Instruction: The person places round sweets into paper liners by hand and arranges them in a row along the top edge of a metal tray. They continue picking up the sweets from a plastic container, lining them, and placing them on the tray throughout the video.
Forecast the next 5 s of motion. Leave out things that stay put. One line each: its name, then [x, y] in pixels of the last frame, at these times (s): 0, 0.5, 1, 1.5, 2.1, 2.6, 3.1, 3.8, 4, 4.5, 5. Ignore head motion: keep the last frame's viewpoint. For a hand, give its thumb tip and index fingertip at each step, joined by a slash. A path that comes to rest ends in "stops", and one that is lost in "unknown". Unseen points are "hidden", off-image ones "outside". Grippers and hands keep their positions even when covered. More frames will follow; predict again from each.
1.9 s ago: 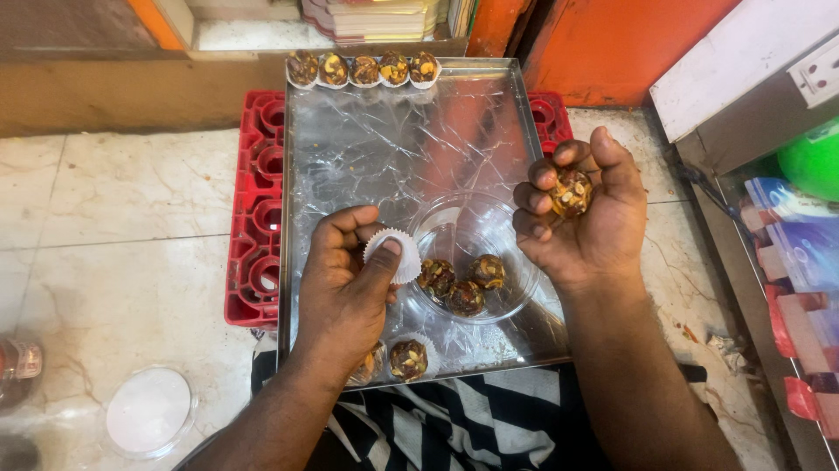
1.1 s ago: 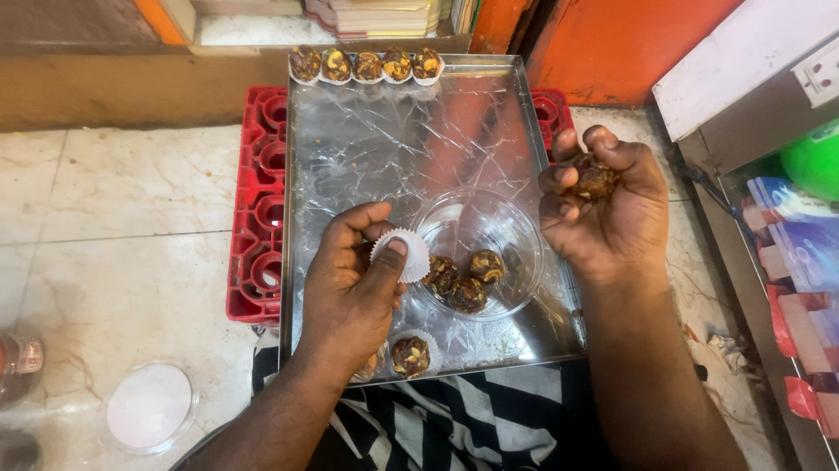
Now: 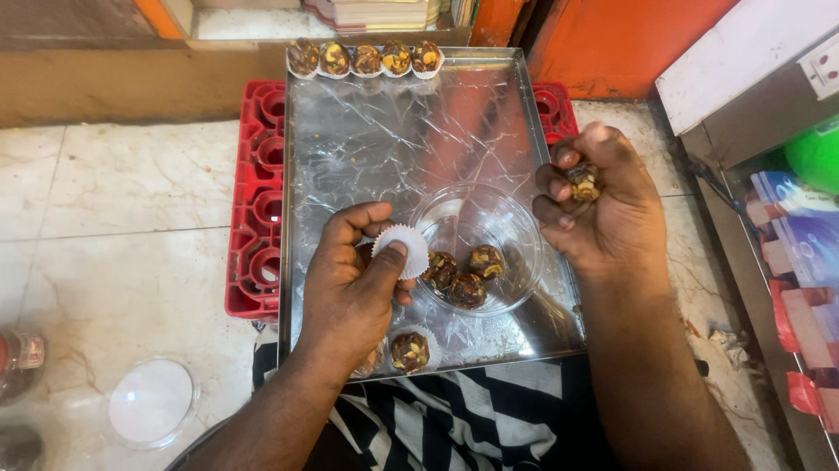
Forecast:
round brown nut sweet: [583, 182] [556, 154] [599, 187] [586, 163] [536, 170] [468, 268] [445, 279] [472, 281] [493, 265] [473, 72] [461, 63]
white fluted paper liner: [401, 251] [400, 251] [398, 253] [401, 261] [407, 257] [440, 271] [448, 284] [470, 284] [488, 269] [469, 76] [459, 69]
left hand: [398, 247]/[386, 209] [397, 247]/[385, 210] [397, 249]/[390, 213] [405, 251]/[403, 220] [406, 252]/[408, 217] [398, 261]/[429, 230] [400, 264]/[439, 237] [413, 282]/[427, 232] [413, 283]/[424, 220] [449, 292]/[410, 214] [454, 286]/[423, 227]
right hand: [600, 134]/[595, 153] [601, 123]/[580, 141] [633, 114]/[615, 172] [633, 120]/[583, 130] [564, 173]/[539, 140] [459, 310]/[444, 246] [455, 319]/[438, 248] [473, 317]/[456, 244] [489, 302]/[477, 238] [466, 95]/[474, 59] [465, 88]/[473, 52]

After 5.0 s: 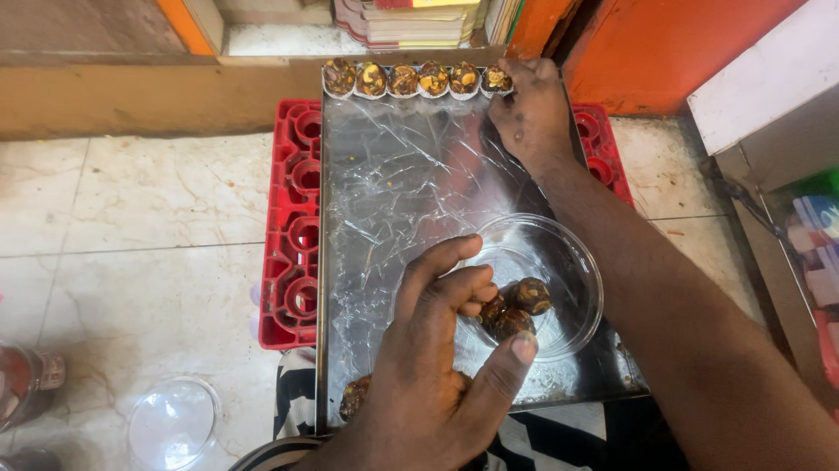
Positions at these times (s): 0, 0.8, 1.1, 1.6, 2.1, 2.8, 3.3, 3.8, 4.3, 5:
white fluted paper liner: hidden hidden hidden hidden hidden hidden hidden [433, 295] [520, 350] [415, 287]
left hand: [521, 344]/[481, 271] [508, 331]/[477, 281] [134, 201]/[125, 206] [267, 346]/[258, 318] [262, 312]/[249, 316] [262, 314]/[243, 322] [216, 278]/[208, 281] [432, 287]/[436, 255] [494, 362]/[502, 323] [416, 293]/[420, 264]
right hand: [497, 103]/[507, 66] [492, 99]/[498, 73] [511, 91]/[532, 45] [637, 186]/[638, 191] [623, 188]/[619, 187] [622, 190]/[620, 189] [628, 191]/[623, 188] [591, 287]/[596, 283] [526, 381]/[533, 327] [491, 344]/[470, 294]

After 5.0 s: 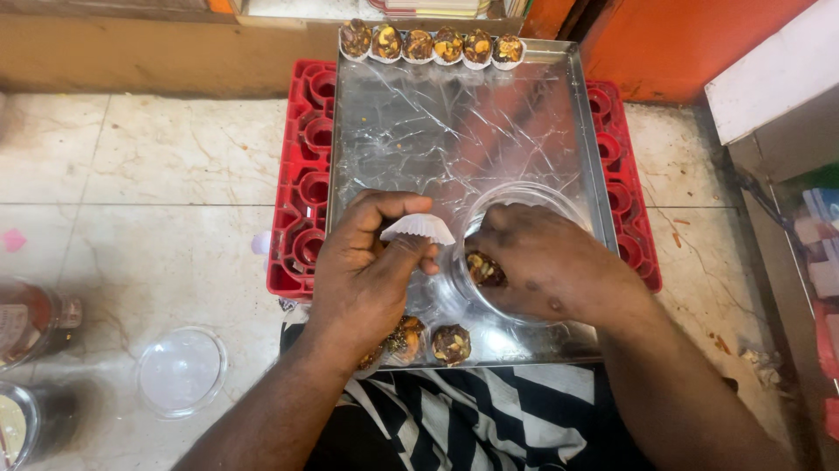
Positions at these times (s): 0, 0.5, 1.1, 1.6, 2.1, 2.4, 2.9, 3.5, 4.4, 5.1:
round brown nut sweet: hidden [648, 218] [625, 209] [600, 186] [632, 229] [624, 171] [673, 187] [693, 172] [670, 178] [674, 160]
white fluted paper liner: [418, 230] [453, 218] [483, 237] [479, 238] stops
left hand: [418, 236]/[424, 209] [459, 226]/[457, 192] [488, 239]/[484, 212] [484, 241]/[480, 213] [484, 245]/[482, 214] [482, 244]/[479, 216] stops
right hand: [487, 295]/[470, 249] [694, 145]/[658, 207] [674, 162]/[629, 164] [637, 160]/[606, 148] [686, 150]/[658, 222] [689, 146]/[647, 149] [716, 138]/[686, 174] [733, 123]/[686, 137] [728, 127]/[694, 141] [692, 137]/[678, 141]

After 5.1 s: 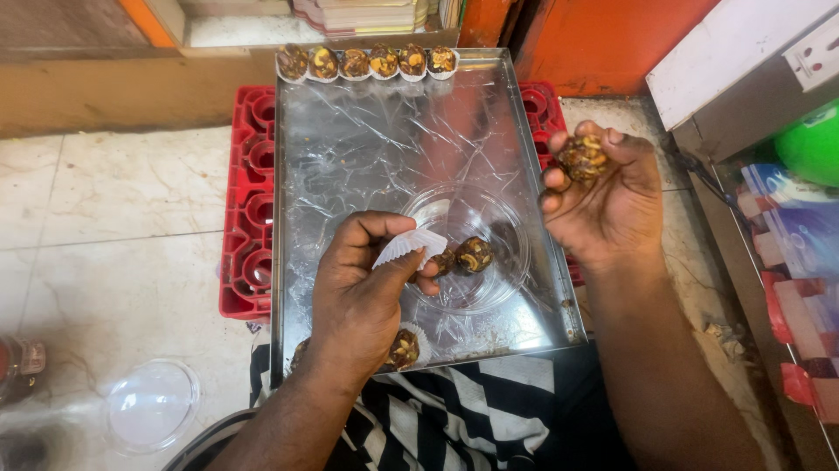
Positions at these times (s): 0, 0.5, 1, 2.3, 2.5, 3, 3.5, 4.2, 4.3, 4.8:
round brown nut sweet: [582, 157] [588, 182] [605, 168] [564, 159] [599, 171] [600, 180] [590, 168] [510, 273] [491, 278] [473, 280]
white fluted paper liner: [410, 249] [410, 249] [409, 249] [411, 249] [410, 249] [410, 248] [420, 266] [461, 273] [461, 273] [475, 282]
left hand: [414, 251]/[410, 226] [414, 249]/[409, 224] [412, 248]/[408, 225] [413, 250]/[408, 226] [413, 250]/[408, 226] [413, 249]/[408, 225] [428, 252]/[431, 234] [410, 265]/[458, 240] [410, 260]/[459, 237] [425, 260]/[480, 243]
right hand: [596, 134]/[583, 139] [621, 115]/[599, 146] [630, 121]/[613, 147] [595, 130]/[579, 139] [616, 125]/[594, 134] [664, 116]/[617, 164] [632, 118]/[602, 138] [491, 313]/[493, 254] [483, 328]/[468, 265] [480, 326]/[473, 240]

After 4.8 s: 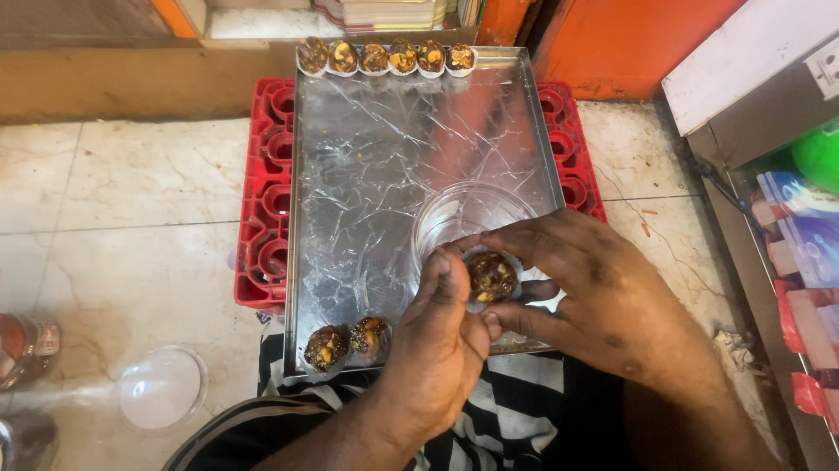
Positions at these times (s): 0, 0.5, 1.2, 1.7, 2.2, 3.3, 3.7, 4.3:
round brown nut sweet: [489, 276] [511, 253] [497, 68] [487, 62] stops
white fluted paper liner: [490, 279] [503, 254] [494, 72] [487, 69] stops
left hand: [443, 254]/[495, 240] [490, 276]/[477, 239] [507, 299]/[474, 236] [507, 302]/[475, 233] [508, 301]/[478, 236] [235, 280]/[228, 274] [234, 278]/[242, 267] [249, 278]/[231, 283]
right hand: [494, 322]/[490, 237] [514, 298]/[521, 221] [488, 82]/[512, 56] [474, 87]/[502, 55] [490, 77]/[498, 49] [572, 152]/[577, 139] [552, 148]/[556, 144] [541, 154]/[546, 153]

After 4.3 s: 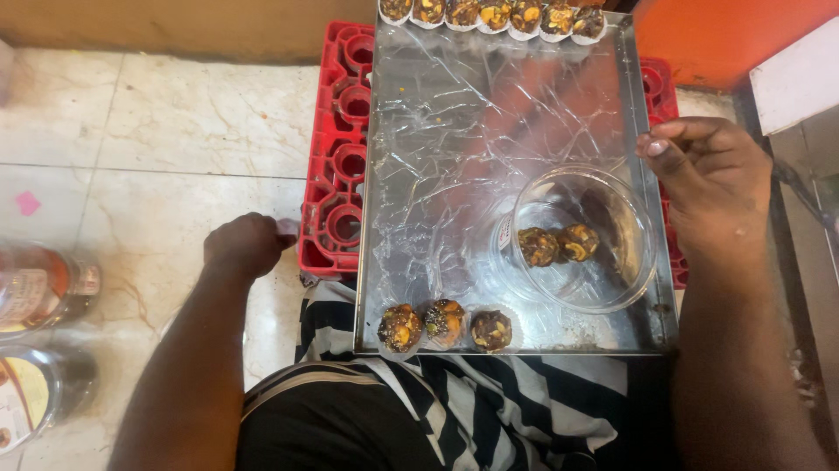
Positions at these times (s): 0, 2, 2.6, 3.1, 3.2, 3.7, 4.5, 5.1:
round brown nut sweet: [536, 246] [558, 234] [618, 221] [648, 214] [647, 218] [679, 206] [738, 185] [728, 172]
white fluted paper liner: hidden hidden hidden hidden hidden [466, 131] [540, 186] [541, 182]
right hand: [654, 141]/[659, 140] [538, 259]/[525, 205] [583, 236]/[573, 195] [592, 220]/[595, 206] [596, 218]/[597, 204] [724, 149]/[703, 185] [764, 121]/[735, 155] [774, 118]/[747, 140]

